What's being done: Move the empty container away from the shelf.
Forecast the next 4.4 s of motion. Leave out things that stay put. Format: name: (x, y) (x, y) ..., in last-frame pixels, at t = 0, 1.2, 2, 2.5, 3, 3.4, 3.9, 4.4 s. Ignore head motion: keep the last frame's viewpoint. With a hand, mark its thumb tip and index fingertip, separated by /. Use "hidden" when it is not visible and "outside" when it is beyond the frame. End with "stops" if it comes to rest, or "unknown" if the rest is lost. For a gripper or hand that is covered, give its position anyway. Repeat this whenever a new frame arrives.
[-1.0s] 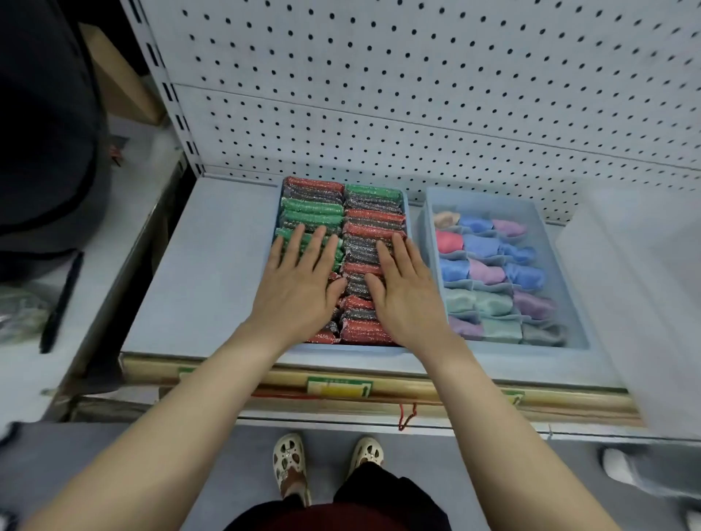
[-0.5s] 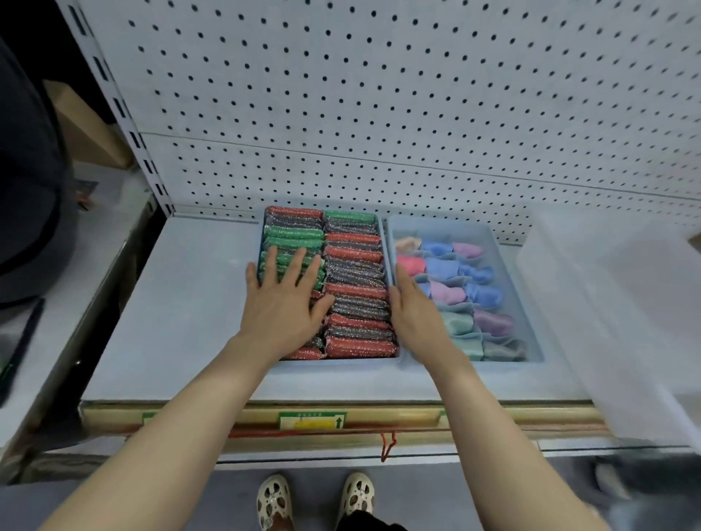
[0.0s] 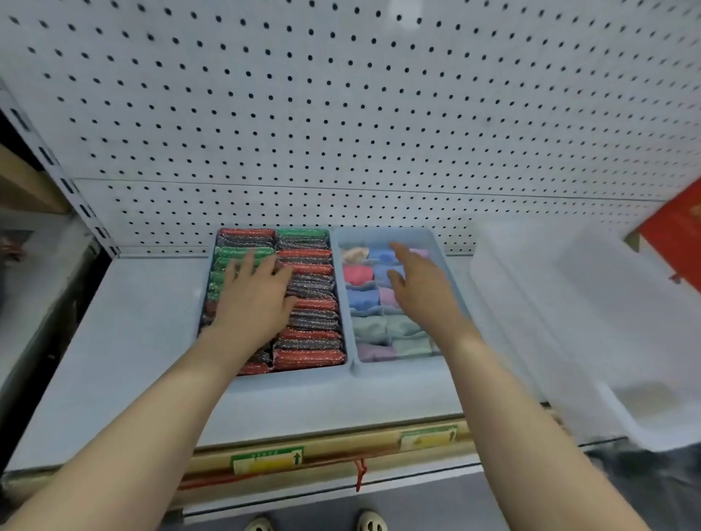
white translucent plastic container: (597, 323) (648, 419) outside outside outside outside hidden hidden
left hand: (296, 296)/(287, 264) (594, 461)/(570, 418) outside unknown
right hand: (393, 269)/(393, 242) outside outside/(443, 501) outside outside outside unknown

